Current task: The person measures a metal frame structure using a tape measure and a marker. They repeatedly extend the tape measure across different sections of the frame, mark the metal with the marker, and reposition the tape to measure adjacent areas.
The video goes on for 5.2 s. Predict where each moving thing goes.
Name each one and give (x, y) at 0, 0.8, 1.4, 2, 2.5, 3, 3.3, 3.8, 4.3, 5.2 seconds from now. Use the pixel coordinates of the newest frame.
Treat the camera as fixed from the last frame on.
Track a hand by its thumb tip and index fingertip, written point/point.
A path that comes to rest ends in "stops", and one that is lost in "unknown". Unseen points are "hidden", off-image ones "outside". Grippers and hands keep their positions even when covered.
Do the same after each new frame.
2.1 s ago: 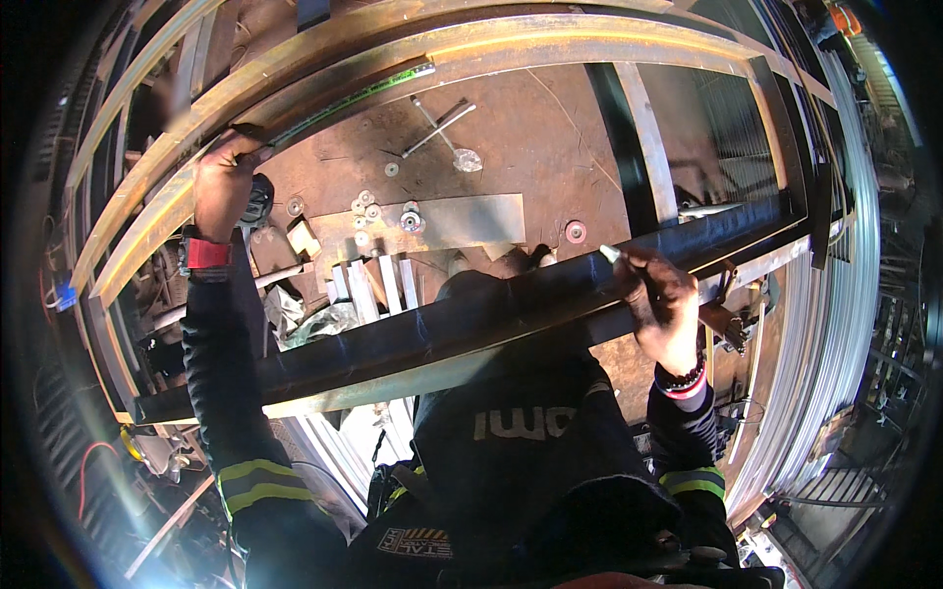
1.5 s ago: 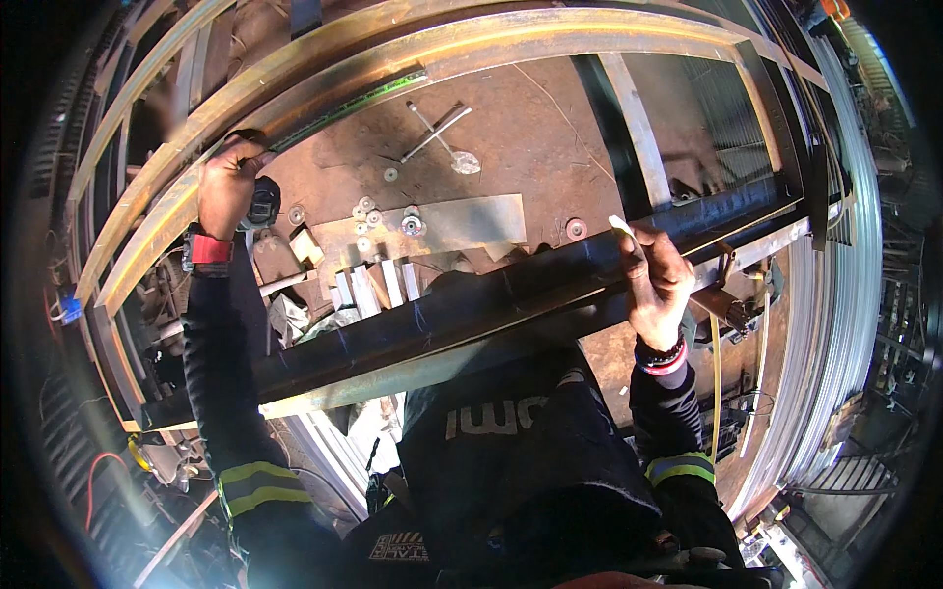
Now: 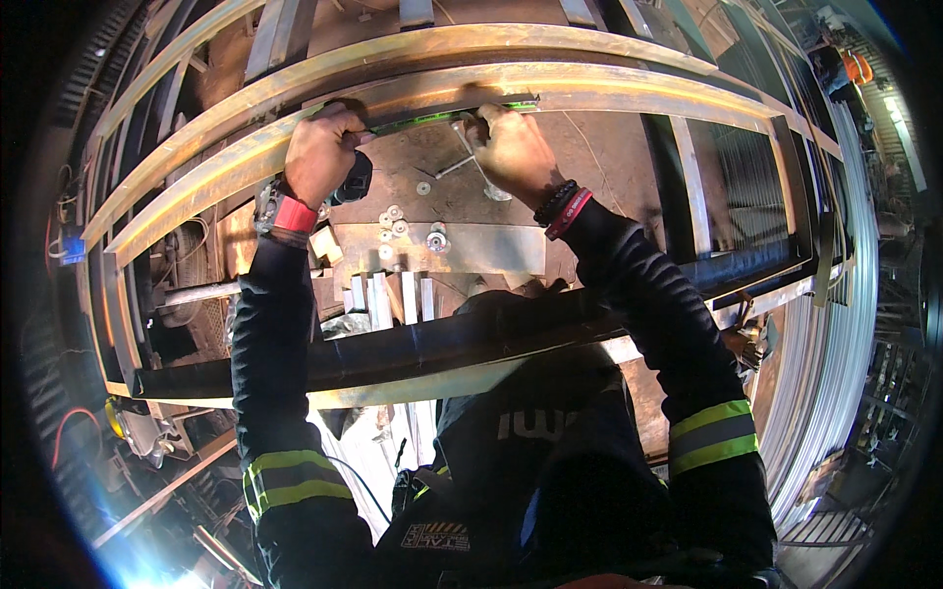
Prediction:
tape measure with green blade: (352, 175) (359, 170) (301, 193) (302, 188) (303, 188) (303, 188) (311, 185) (310, 188) (311, 185) (268, 210)
white chalk marker: (474, 130) (558, 201) (619, 264) (617, 261) (620, 259) (503, 179) (422, 133) (398, 132) (389, 136) (652, 304)
left hand: (366, 134)/(361, 128) (368, 132)/(363, 125) (294, 162)/(288, 159) (291, 158)/(290, 154) (292, 155)/(287, 154) (292, 157)/(292, 155) (300, 153)/(298, 149) (303, 155)/(298, 150) (303, 152)/(299, 148) (243, 150)/(246, 153)
right hand: (470, 130)/(480, 129) (490, 150)/(516, 158) (631, 276)/(628, 271) (631, 274)/(629, 265) (633, 272)/(631, 264) (583, 237)/(583, 231) (429, 144)/(438, 138) (393, 140)/(412, 134) (383, 143)/(403, 135) (655, 319)/(648, 313)

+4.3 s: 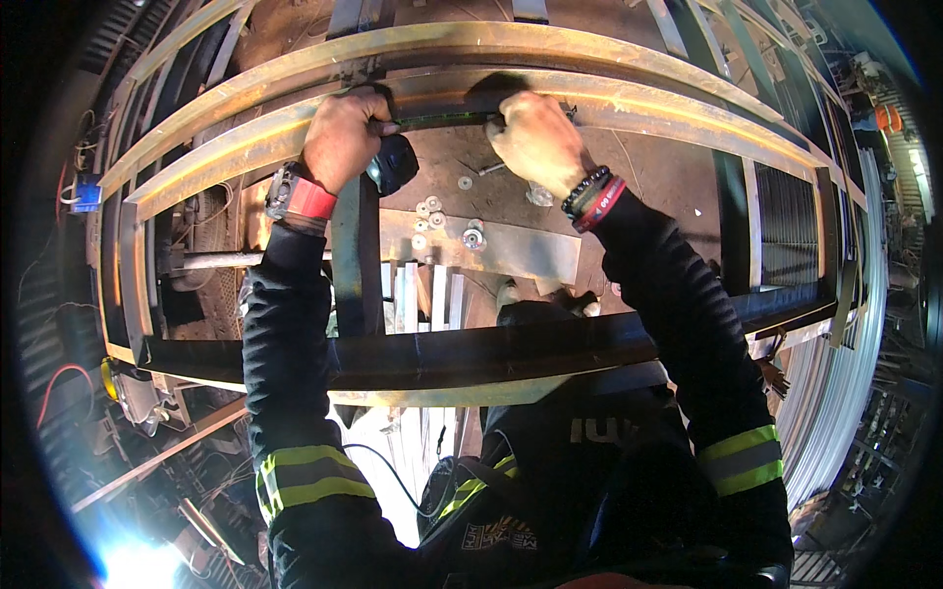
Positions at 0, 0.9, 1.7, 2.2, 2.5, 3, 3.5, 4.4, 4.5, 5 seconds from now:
tape measure with green blade: (392, 162) (356, 179) (481, 575) outside (326, 544) (180, 447) (244, 208) (298, 178) (307, 176) (310, 173)
white chalk marker: (494, 127) (718, 327) (753, 311) (729, 260) (721, 236) (715, 253) (717, 260) (719, 264) stops
left hand: (388, 125)/(384, 119) (338, 104)/(340, 110) (442, 588)/(446, 583) outside (290, 540)/(291, 536) (137, 420)/(137, 420) (238, 177)/(240, 170) (311, 132)/(314, 124) stops
right hand: (488, 132)/(507, 128) (719, 341)/(713, 335) (750, 317)/(745, 307) (732, 268)/(720, 256) (721, 251)/(721, 244) (713, 278)/(721, 263) (716, 280)/(721, 271) stops

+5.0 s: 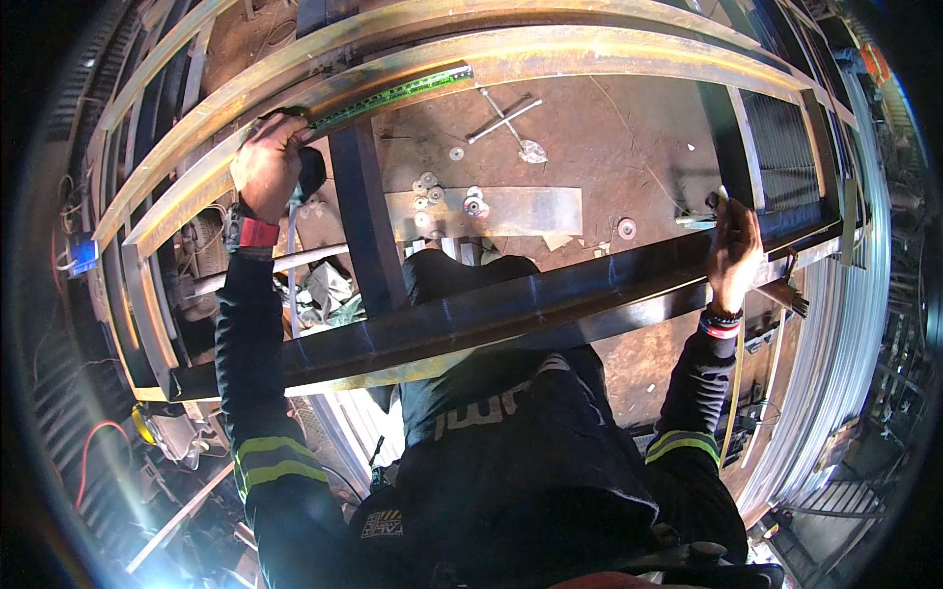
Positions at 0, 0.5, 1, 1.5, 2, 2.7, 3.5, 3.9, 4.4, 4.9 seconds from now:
tape measure with green blade: (308, 169) (311, 162) (311, 167) (306, 170) (306, 173) (310, 169) (311, 172) (312, 166) (206, 242) (257, 200)
white chalk marker: (723, 194) (501, 118) (408, 99) (373, 138) (379, 128) (412, 98) (407, 101) (443, 106) (563, 244) (561, 228)
left hand: (299, 133)/(305, 121) (307, 131)/(309, 120) (309, 133)/(313, 121) (305, 133)/(306, 124) (303, 133)/(304, 124) (314, 131)/(312, 125) (313, 131)/(311, 125) (311, 130)/(312, 124) (206, 179)/(207, 176) (247, 165)/(253, 157)
right hand: (725, 208)/(727, 200) (533, 142)/(518, 122) (412, 102)/(413, 94) (384, 154)/(387, 137) (386, 153)/(397, 136) (416, 104)/(417, 98) (404, 106)/(410, 100) (437, 111)/(456, 104) (568, 261)/(564, 240) (569, 251)/(571, 228)

